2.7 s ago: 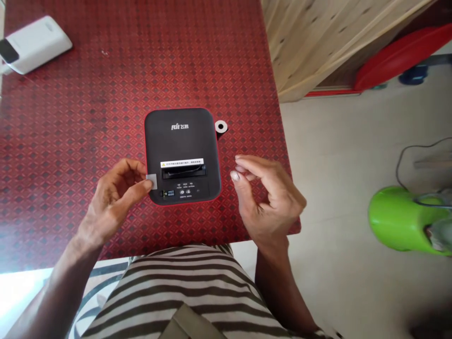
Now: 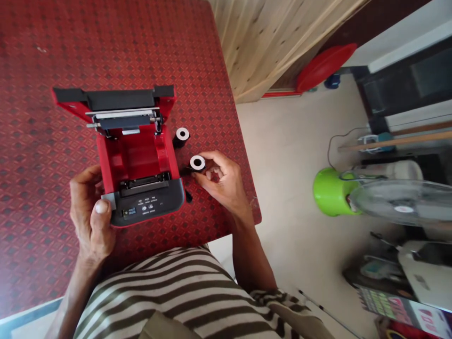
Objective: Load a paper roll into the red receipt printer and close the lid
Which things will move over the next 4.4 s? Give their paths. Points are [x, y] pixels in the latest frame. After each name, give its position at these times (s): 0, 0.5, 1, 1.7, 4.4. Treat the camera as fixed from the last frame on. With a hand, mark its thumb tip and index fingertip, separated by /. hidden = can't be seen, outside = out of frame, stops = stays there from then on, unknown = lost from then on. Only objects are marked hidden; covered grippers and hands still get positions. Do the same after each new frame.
red and black receipt printer: [136, 160] [136, 159] [135, 160] [132, 160] [125, 162]
black paper roll with white ends: [197, 166] [188, 172] stops
black paper roll with white ends: [182, 137] [182, 137] [194, 131] [131, 160] [135, 163]
left hand: [105, 199]/[103, 167] [108, 198]/[104, 164] [109, 200]/[101, 165] [111, 200]/[104, 168] [76, 136]/[86, 91]
right hand: [196, 173]/[196, 162] [199, 171]/[193, 156] [183, 143]/[184, 133] [142, 164]/[137, 164] [141, 199]/[136, 198]

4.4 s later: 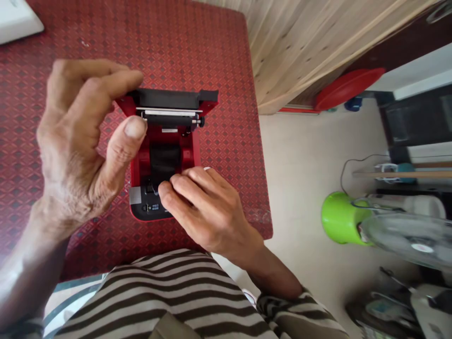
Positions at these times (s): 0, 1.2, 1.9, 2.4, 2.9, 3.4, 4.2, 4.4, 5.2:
red and black receipt printer: [165, 155] [168, 168] [170, 165] [170, 158] [162, 153] stops
black paper roll with white ends: [209, 174] [209, 174] [209, 174] [209, 174] [209, 174] [209, 174] [209, 174] [208, 174] [220, 191]
black paper roll with white ends: [165, 158] hidden hidden [172, 160] [203, 144] [237, 126] [207, 138] stops
right hand: [169, 194]/[161, 193] [187, 203]/[178, 194] [217, 187]/[212, 182] [206, 174]/[192, 168] [157, 147]/[151, 155] [220, 139]/[226, 122] [220, 167]/[218, 156] [206, 182]/[204, 169] [208, 207]/[205, 180]

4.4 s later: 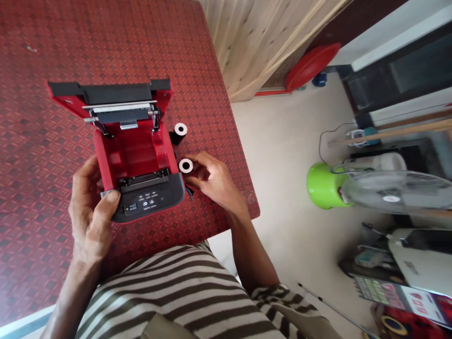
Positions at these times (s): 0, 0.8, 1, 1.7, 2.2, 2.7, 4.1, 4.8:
black paper roll with white ends: [186, 168] [167, 183] [130, 163] [114, 158] [113, 156] [119, 156] [121, 160] [108, 159]
left hand: [118, 192]/[102, 156] [117, 194]/[102, 160] [116, 195]/[102, 163] [114, 198]/[101, 163] [114, 197]/[101, 162] [115, 198]/[101, 162] [107, 198]/[91, 163] [134, 197]/[140, 182]
right hand: [187, 176]/[183, 163] [178, 198]/[172, 172] [163, 180]/[153, 154] [144, 158]/[137, 154] [141, 160]/[138, 155] [140, 157]/[137, 155] [148, 182]/[143, 186] [149, 190]/[141, 189]

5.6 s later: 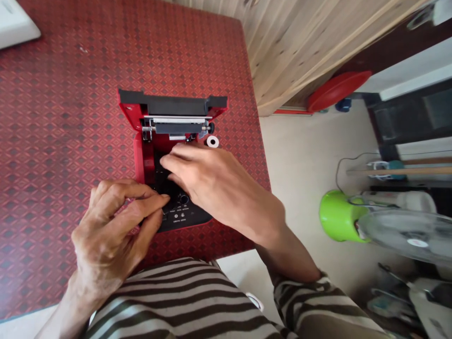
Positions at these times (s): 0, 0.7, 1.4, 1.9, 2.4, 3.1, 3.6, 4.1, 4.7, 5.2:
red and black receipt printer: [171, 160] [171, 160] [175, 175] [175, 174] [174, 178] [179, 173] [176, 161] [169, 164] stops
black paper roll with white ends: [165, 168] [171, 161] hidden hidden hidden hidden [176, 163] hidden hidden hidden
left hand: [155, 205]/[168, 199] [63, 81]/[30, 7] [158, 197]/[174, 173] [172, 232]/[173, 185] unknown
right hand: [175, 170]/[167, 172] [202, 212]/[174, 205] [193, 220]/[178, 211] [192, 216]/[179, 209] [197, 214]/[189, 209] [233, 190]/[228, 189] [198, 181]/[185, 177] [165, 149]/[155, 152] [163, 153]/[153, 154] [168, 162]/[153, 158]

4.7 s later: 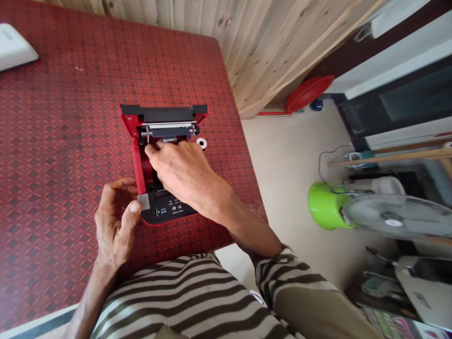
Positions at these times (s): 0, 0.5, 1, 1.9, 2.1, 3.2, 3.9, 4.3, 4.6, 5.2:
red and black receipt printer: [165, 165] [165, 164] [166, 163] [166, 164] [170, 162] [158, 162] [140, 175] [143, 177] [142, 179] [139, 174]
black paper roll with white ends: hidden hidden hidden [300, 151] [260, 165] [195, 174] [186, 185] stops
black paper roll with white ends: [201, 144] [201, 144] [201, 144] [201, 144] [201, 144] [201, 144] [201, 144] [201, 144] [207, 145] [171, 227]
left hand: [139, 199]/[136, 185] [147, 203]/[136, 184] [148, 203]/[136, 185] [152, 196]/[133, 166] [163, 192]/[138, 145] [147, 179]/[140, 143] [130, 190]/[110, 151] [131, 184]/[109, 153] [121, 187]/[104, 163] [166, 246]/[151, 201]

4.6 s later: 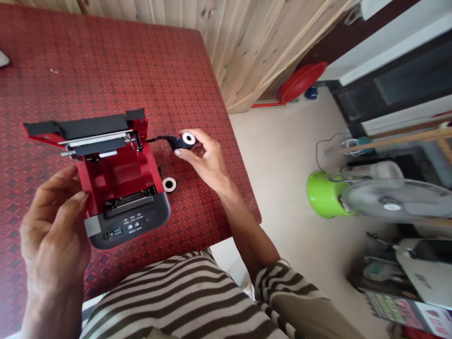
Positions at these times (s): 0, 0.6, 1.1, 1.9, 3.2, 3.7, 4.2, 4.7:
black paper roll with white ends: [186, 141] [134, 227] [124, 197] [100, 179] [114, 178] [115, 178] hidden hidden
left hand: [95, 191]/[75, 167] [132, 248]/[111, 203] [111, 260]/[114, 263] [93, 225]/[98, 248] [84, 190]/[58, 145] [93, 188]/[63, 144] [108, 233]/[92, 200] unknown
right hand: [173, 151]/[176, 137] [129, 267]/[128, 217] [128, 211]/[122, 193] [121, 179]/[116, 176] [135, 214]/[125, 209] [134, 214]/[126, 209] [139, 217]/[127, 211] [137, 215]/[126, 217]

